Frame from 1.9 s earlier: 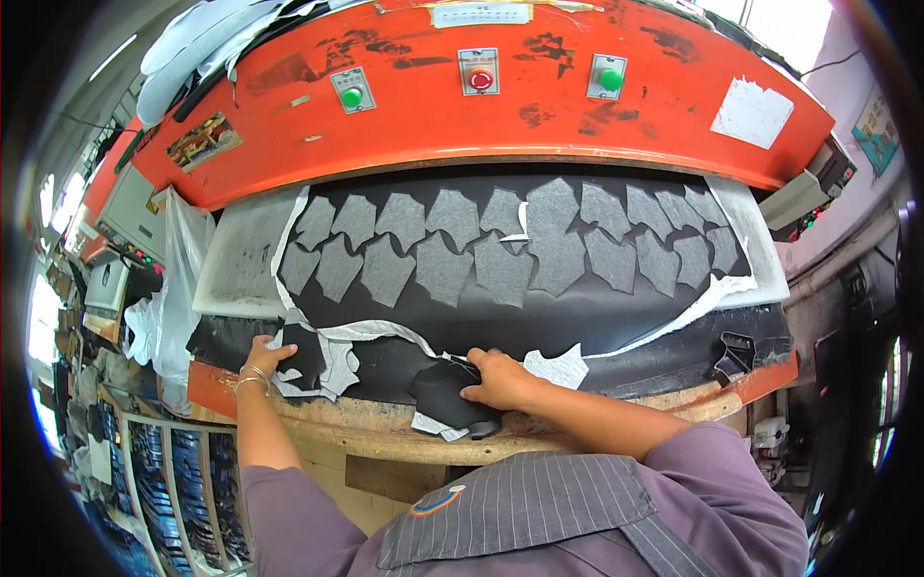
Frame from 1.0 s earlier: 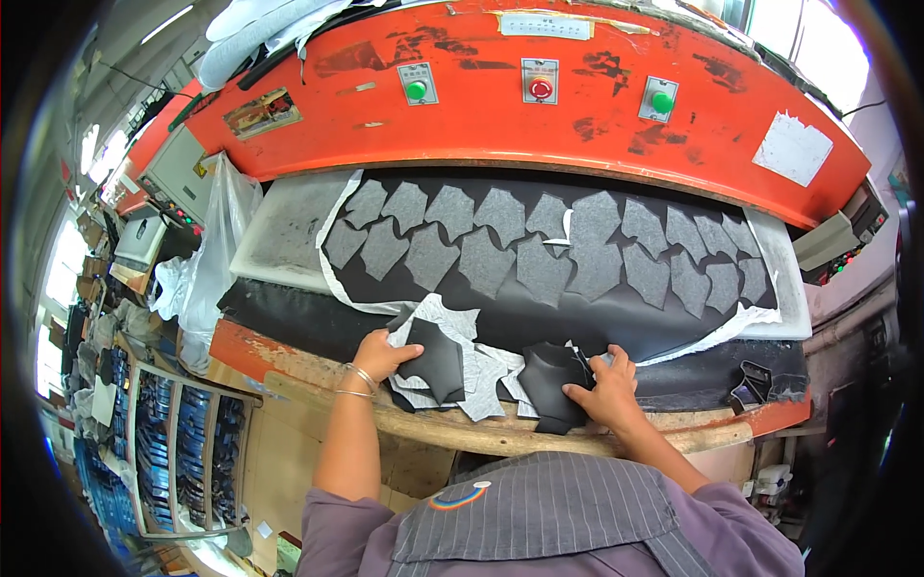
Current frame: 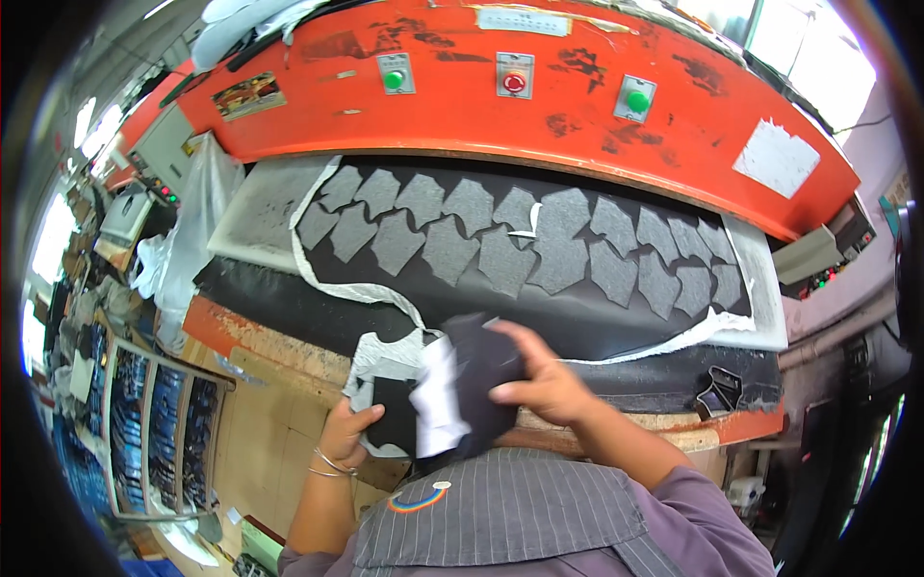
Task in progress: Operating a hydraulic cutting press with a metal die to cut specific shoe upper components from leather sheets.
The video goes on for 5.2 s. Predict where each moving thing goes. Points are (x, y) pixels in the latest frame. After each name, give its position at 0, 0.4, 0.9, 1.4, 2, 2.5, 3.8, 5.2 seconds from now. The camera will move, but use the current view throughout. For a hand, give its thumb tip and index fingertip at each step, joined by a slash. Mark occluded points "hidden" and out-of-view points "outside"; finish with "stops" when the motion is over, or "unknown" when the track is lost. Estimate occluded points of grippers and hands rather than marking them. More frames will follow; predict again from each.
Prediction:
stack of cut black and white leather pieces: (433, 389) (473, 476) outside outside hidden hidden hidden hidden
black leather sheet with white backing: (520, 281) (520, 281) (520, 281) (520, 281) (507, 279) (502, 257) stops
long curved metal cutting die: hidden hidden hidden hidden hidden hidden (756, 58) (406, 214)
left hand: (376, 404)/(380, 379) (485, 465)/(466, 438) outside outside (413, 279)/(392, 262) (400, 217)/(383, 215) (516, 239)/(508, 208) (385, 235)/(386, 220)
right hand: (493, 398)/(490, 327) (521, 456)/(509, 399) (631, 284)/(627, 250) (643, 306)/(646, 272) (617, 313)/(647, 293) (597, 233)/(611, 241) (669, 28)/(672, 19) (406, 252)/(407, 243)

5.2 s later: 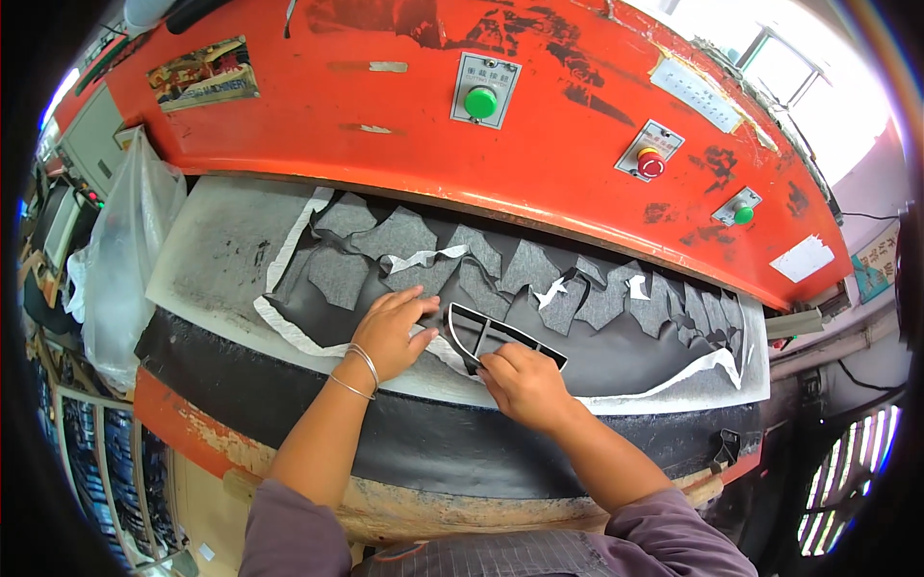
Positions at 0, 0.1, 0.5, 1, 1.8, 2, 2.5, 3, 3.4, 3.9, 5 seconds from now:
long curved metal cutting die: (502, 342) (490, 330) (462, 316) (476, 321) (552, 312) (552, 312) (552, 312) (552, 312) (552, 312) (624, 286) (587, 320)
sliding press table with white cutting board: (448, 368) (448, 368) (448, 368) (448, 368) (448, 368) (448, 368) (448, 368) (496, 329) (503, 359) stops
left hand: (433, 337)/(433, 314) (430, 334)/(428, 297) (429, 327)/(428, 286) (424, 326)/(426, 276) (426, 299)/(424, 265) (498, 236)/(496, 227) (512, 289)/(481, 309) (462, 452)/(450, 454) (437, 336)/(426, 289) (436, 319)/(432, 281) (529, 310)/(536, 287)
right hand: (485, 377)/(486, 366) (472, 365)/(474, 354) (487, 366)/(510, 319) (509, 382)/(529, 332) (586, 347)/(627, 298) (764, 271)/(773, 262) (738, 270)/(764, 263) (487, 483)/(493, 458) (478, 358)/(517, 305) (605, 326)/(630, 289) (598, 371)/(623, 328)

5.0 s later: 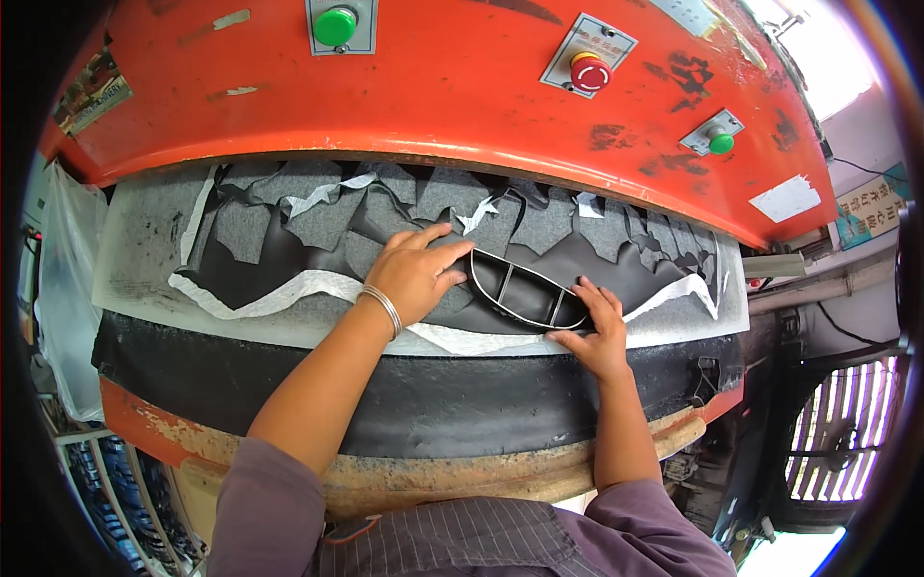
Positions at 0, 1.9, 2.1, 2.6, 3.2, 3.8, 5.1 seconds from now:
long curved metal cutting die: (525, 293) (525, 250) (520, 294) (563, 246) (570, 278) (582, 287) hidden
sliding press table with white cutting board: (426, 339) (438, 297) (444, 312) (444, 312) (444, 312) (444, 312) (415, 272)
left hand: (458, 276)/(465, 246) (438, 435)/(430, 433) (461, 354)/(464, 336) (465, 344)/(470, 318) (521, 299)/(518, 276) (529, 301)/(524, 290) (532, 452)/(523, 445)
right hand: (549, 339)/(577, 288) (484, 450)/(482, 428) (480, 327)/(465, 315) (622, 231)/(620, 218) (613, 282)/(613, 267) (619, 319)/(620, 284) (572, 452)/(575, 432)

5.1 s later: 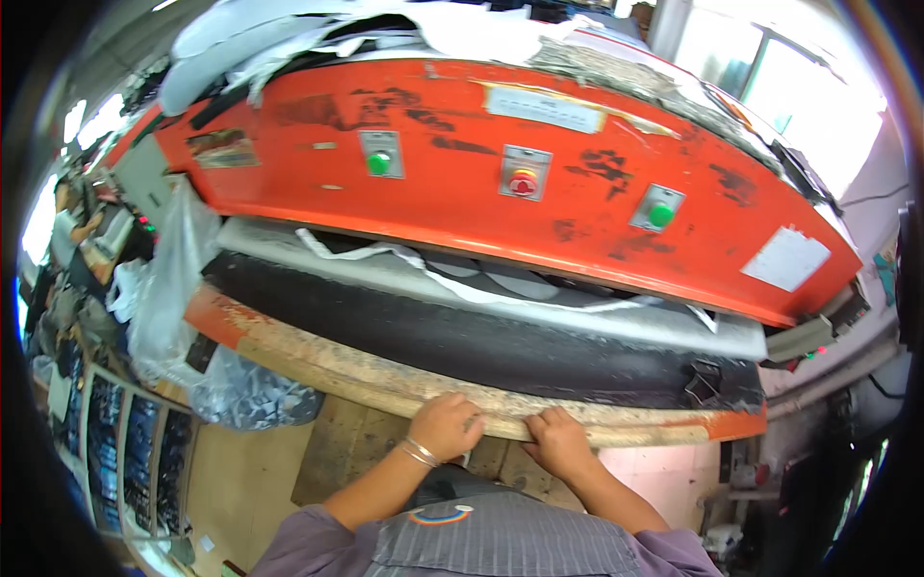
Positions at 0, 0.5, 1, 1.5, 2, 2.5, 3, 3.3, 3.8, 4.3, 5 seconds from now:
black leather sheet with white backing: (491, 281) (491, 281) (529, 321) (505, 333) (481, 313) (474, 312) (434, 359) (449, 394) (448, 367) (482, 319) (511, 317)
long curved metal cutting die: hidden (561, 336) (601, 381) (701, 74) (676, 77) stops
sliding press table with white cutting board: (469, 332) (471, 353) stops
left hand: (483, 421)/(477, 415) (513, 388)/(508, 373) (487, 473)/(477, 465) (461, 447)/(454, 437) (392, 243)/(368, 234) (359, 265)/(351, 265) (290, 371)/(282, 366) (284, 276)/(282, 259) (333, 217)/(325, 220) (300, 271)/(294, 274) (268, 248)/(264, 236)
right hand: (526, 450)/(529, 427) (574, 364)/(602, 318) (614, 410)/(616, 367) (715, 81)/(741, 78) (547, 281)/(584, 279) (531, 283)/(546, 287) (467, 398)/(477, 399) (555, 395)/(573, 384) (625, 342)/(641, 337) (657, 428)/(664, 427) (681, 429)/(687, 428)

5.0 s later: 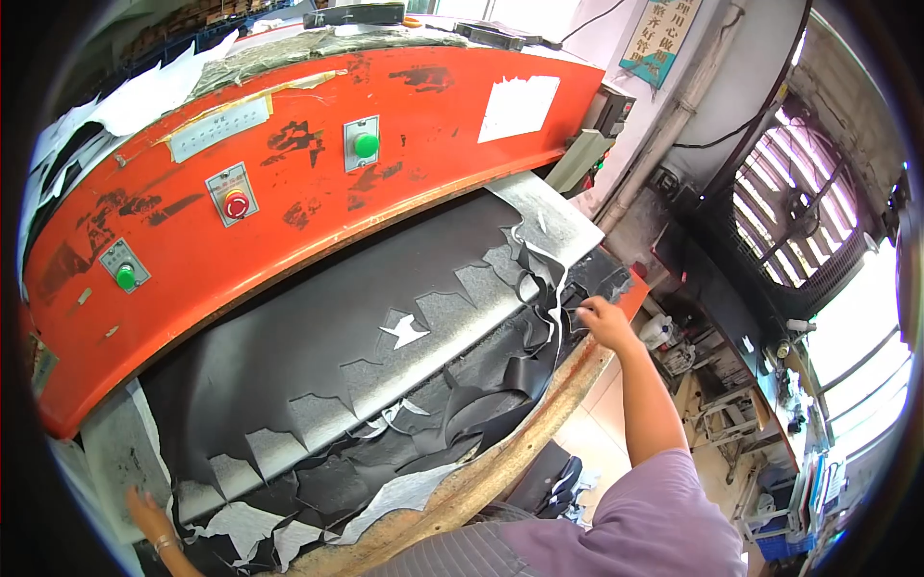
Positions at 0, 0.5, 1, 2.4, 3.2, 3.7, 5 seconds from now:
black leather sheet with white backing: (354, 339) (354, 339) (345, 370) (357, 371) (337, 406) (272, 426) (272, 426)
angular metal cutting die: (575, 303) (609, 298) (586, 378) (435, 487) (435, 487) (451, 490) (197, 462)
left hand: (143, 493)/(131, 485) (214, 500)/(191, 494) (169, 445)/(177, 464) (172, 444)/(162, 463) (157, 468)/(144, 461) (192, 492)/(185, 477) (194, 498)/(172, 477)
right hand: (579, 313)/(582, 306) (628, 289)/(619, 281) (602, 342)/(580, 340) (554, 262)/(562, 265) (601, 279)/(615, 268) (442, 464)/(443, 454) (228, 499)/(196, 448)

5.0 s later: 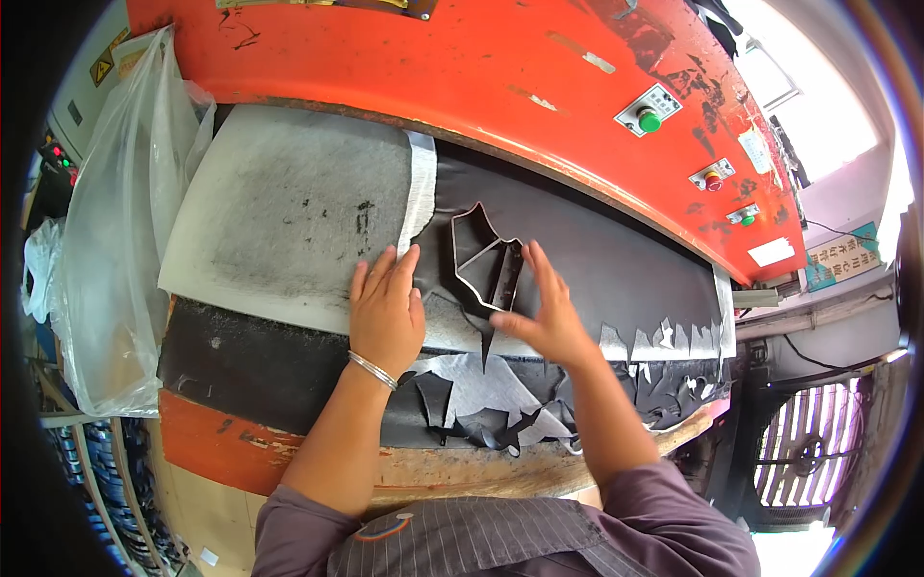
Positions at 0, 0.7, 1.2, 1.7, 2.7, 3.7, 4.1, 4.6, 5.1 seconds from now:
angular metal cutting die: (485, 261) (486, 258) (481, 251) (483, 260) hidden (448, 331) (519, 434) (562, 393) (483, 275)
single cut leather piece with white backing: hidden hidden hidden hidden hidden hidden (491, 454) (460, 533) (399, 522)
left hand: (412, 292)/(413, 248) (432, 290)/(444, 238) (426, 284)/(432, 227) (428, 294)/(437, 242) (634, 357)/(601, 367) (417, 403)/(398, 367) (483, 421)/(482, 418) (459, 519)/(467, 498) (420, 422)/(414, 382)
right hand: (494, 325)/(522, 251) (475, 319)/(532, 255) (473, 319)/(529, 242) (478, 321)/(530, 252) (789, 290)/(788, 287) (433, 388)/(457, 329) (505, 477)/(524, 414) (562, 366)/(546, 357) (511, 287)/(514, 297)

